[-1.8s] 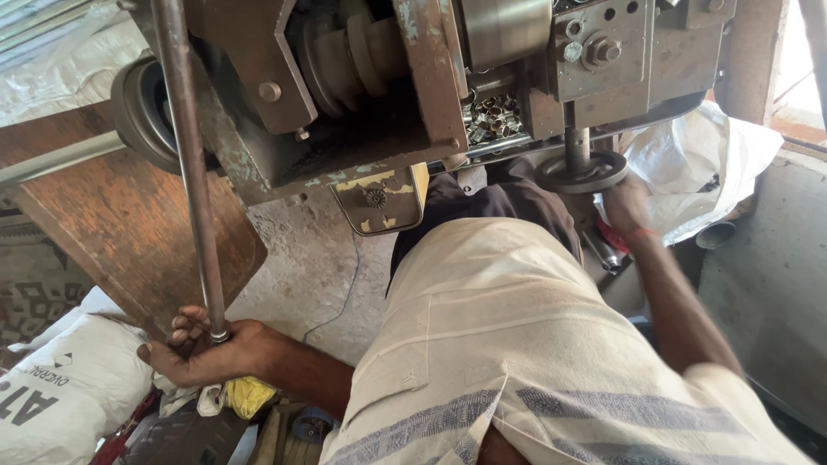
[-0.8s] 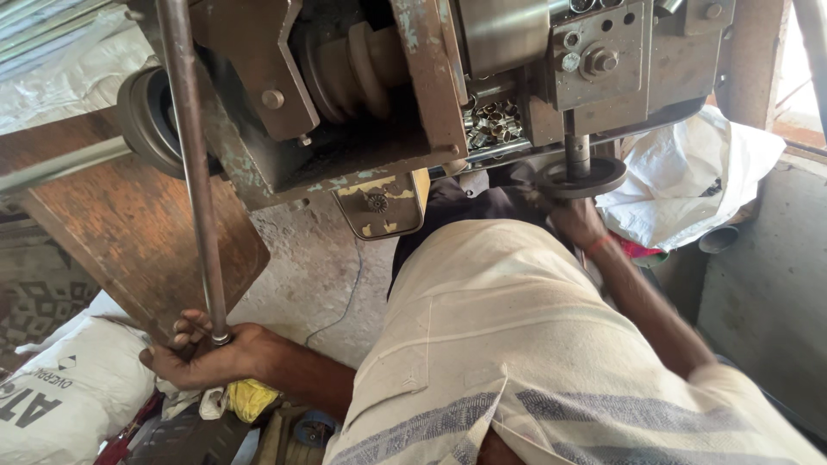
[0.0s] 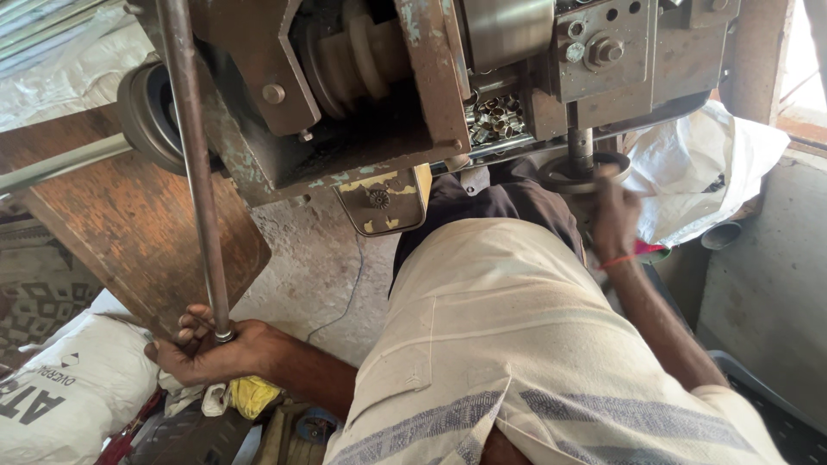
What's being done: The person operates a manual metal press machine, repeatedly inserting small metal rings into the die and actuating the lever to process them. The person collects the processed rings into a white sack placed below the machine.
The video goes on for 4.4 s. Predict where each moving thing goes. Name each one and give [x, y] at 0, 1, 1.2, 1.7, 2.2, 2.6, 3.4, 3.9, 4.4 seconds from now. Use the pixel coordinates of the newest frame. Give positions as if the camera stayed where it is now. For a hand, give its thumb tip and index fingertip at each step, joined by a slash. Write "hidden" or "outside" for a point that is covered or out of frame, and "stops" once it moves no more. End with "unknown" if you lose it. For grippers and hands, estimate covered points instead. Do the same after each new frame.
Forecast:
right hand: [600, 175]/[580, 195] [561, 196]/[554, 201] [579, 177]/[573, 180] [654, 154]/[605, 163] [544, 189]/[549, 190] [565, 202]/[550, 205] [553, 191]/[557, 185] [660, 149]/[610, 167] [560, 178]/[559, 177]

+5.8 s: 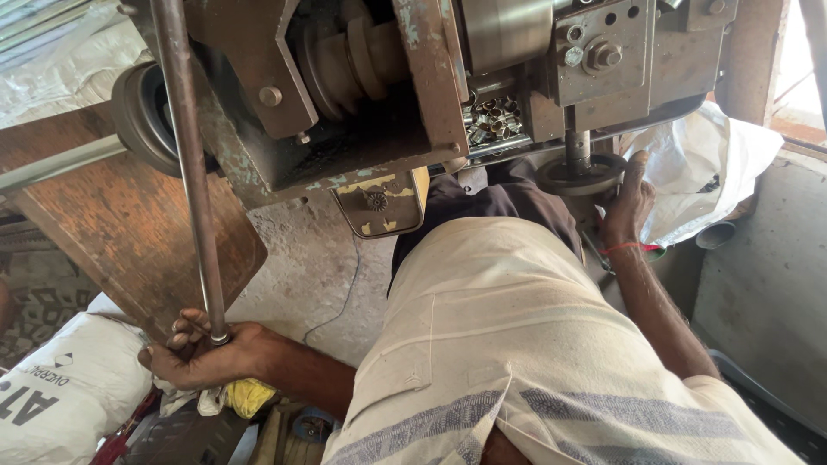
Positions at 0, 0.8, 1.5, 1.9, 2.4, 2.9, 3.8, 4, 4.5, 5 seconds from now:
right hand: [643, 160]/[602, 166] [595, 185]/[581, 183] [570, 193]/[561, 186] [594, 178]/[575, 192] [621, 168]/[594, 182] [583, 200]/[572, 201] [555, 186]/[557, 188] [617, 171]/[585, 179] [641, 161]/[604, 192] [585, 187]/[575, 181]

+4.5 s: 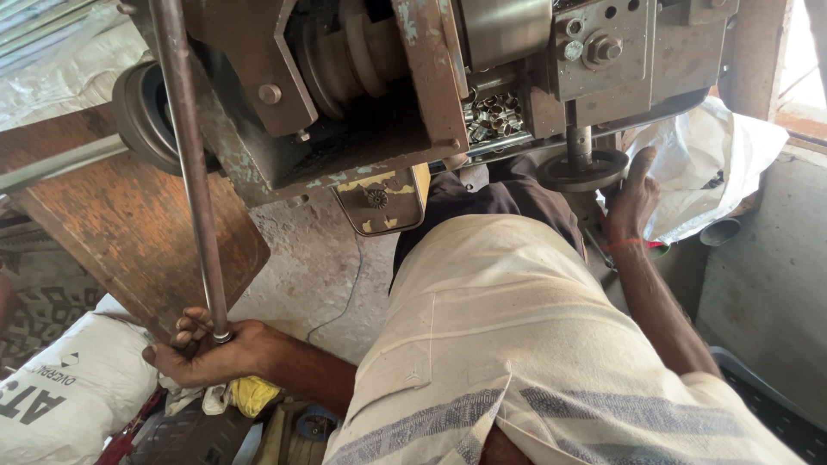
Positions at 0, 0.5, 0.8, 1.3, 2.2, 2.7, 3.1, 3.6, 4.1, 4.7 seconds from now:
left hand: [160, 352]/[143, 341] [158, 351]/[141, 342] [157, 356]/[165, 341] [153, 356]/[142, 342] [158, 354]/[145, 341] [154, 354]/[140, 340] [155, 355]/[159, 338] [153, 357]/[148, 343] [154, 355]/[149, 340] [153, 357]/[142, 344]
right hand: [644, 160]/[607, 192] [588, 187]/[578, 181] [560, 193]/[557, 178] [591, 180]/[582, 173] [615, 167]/[588, 185] [578, 203]/[564, 200] [561, 193]/[559, 179] [561, 182]/[553, 188] [661, 152]/[611, 179] [586, 191]/[575, 185]

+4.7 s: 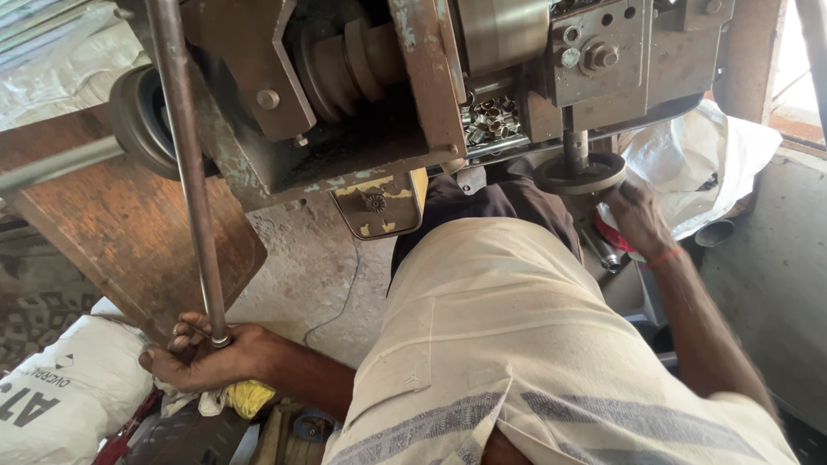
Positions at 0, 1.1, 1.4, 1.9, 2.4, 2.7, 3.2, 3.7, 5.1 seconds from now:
left hand: [152, 359]/[141, 346] [149, 359]/[145, 343] [150, 357]/[145, 341] [155, 353]/[138, 342] [159, 352]/[178, 339] [148, 357]/[146, 343] [153, 355]/[134, 347] stops
right hand: [586, 193]/[575, 186] [598, 179]/[573, 188] [655, 152]/[604, 163] [540, 184]/[541, 183] [559, 198]/[562, 182] [551, 196]/[549, 188] [580, 177]/[563, 195] [655, 153]/[612, 188] [592, 176]/[579, 168]

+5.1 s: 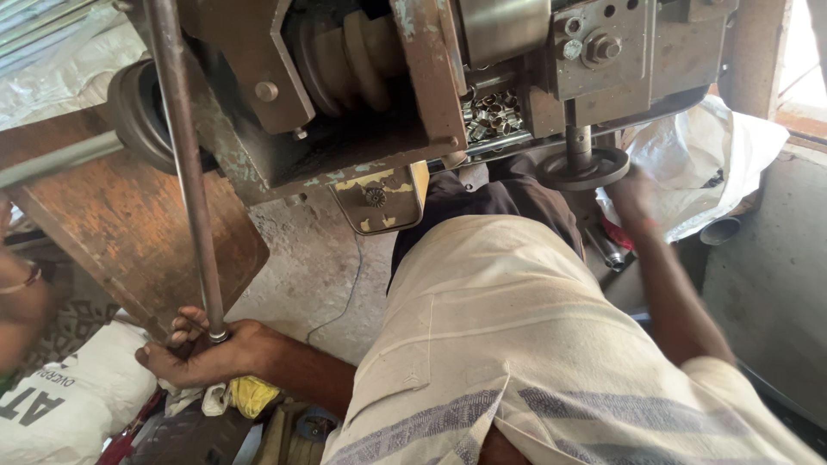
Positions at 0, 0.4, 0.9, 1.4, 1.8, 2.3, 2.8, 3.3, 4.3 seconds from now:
long steel lever: [191, 172] [194, 173] [195, 178] [207, 177] [211, 176] [230, 173] [228, 152] [273, 148] [244, 211]
round metal handwheel: [583, 168] [584, 167] [583, 168] [588, 168] [582, 165] [580, 168] [565, 225] stops
left hand: [147, 354]/[137, 340] [154, 354]/[137, 343] [158, 356]/[142, 345] [166, 352]/[151, 335] [198, 341]/[191, 339] [204, 334]/[211, 320] [266, 275]/[265, 261] [281, 238]/[285, 224] [270, 301]/[269, 282]
right hand: [592, 172]/[580, 164] [643, 160]/[601, 169] [641, 158]/[601, 174] [596, 190]/[582, 190] [602, 170]/[600, 161] [564, 177]/[563, 175] [623, 126]/[634, 105] [661, 55]/outside outside

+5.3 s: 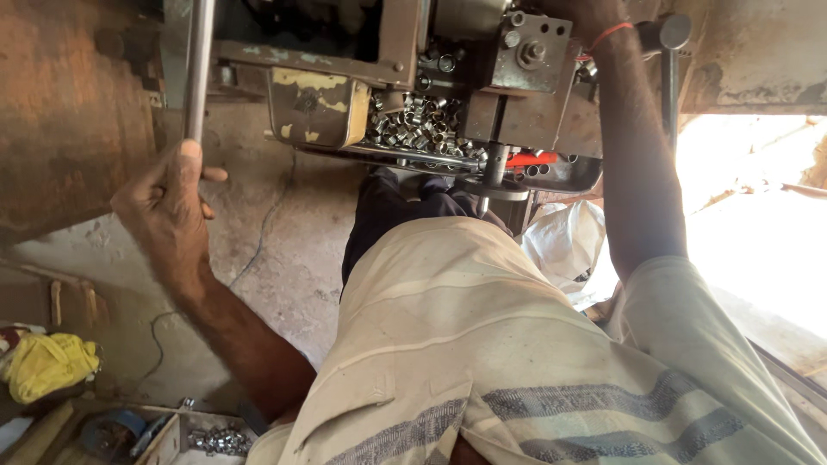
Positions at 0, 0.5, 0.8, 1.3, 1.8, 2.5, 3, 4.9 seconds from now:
long steel lever: [200, 54] [199, 70] [200, 72] [205, 76] [182, 78] [421, 44] [454, 37] [444, 50]
round metal handwheel: [492, 190] [492, 190] [492, 190] [492, 190] [482, 193] [536, 227] [535, 205] [551, 181]
left hand: [189, 143]/[201, 146] [191, 152]/[197, 149] [191, 150]/[198, 149] [189, 155]/[183, 142] [173, 176]/[167, 161] [332, 158]/[321, 126] [352, 184]/[335, 128] unknown

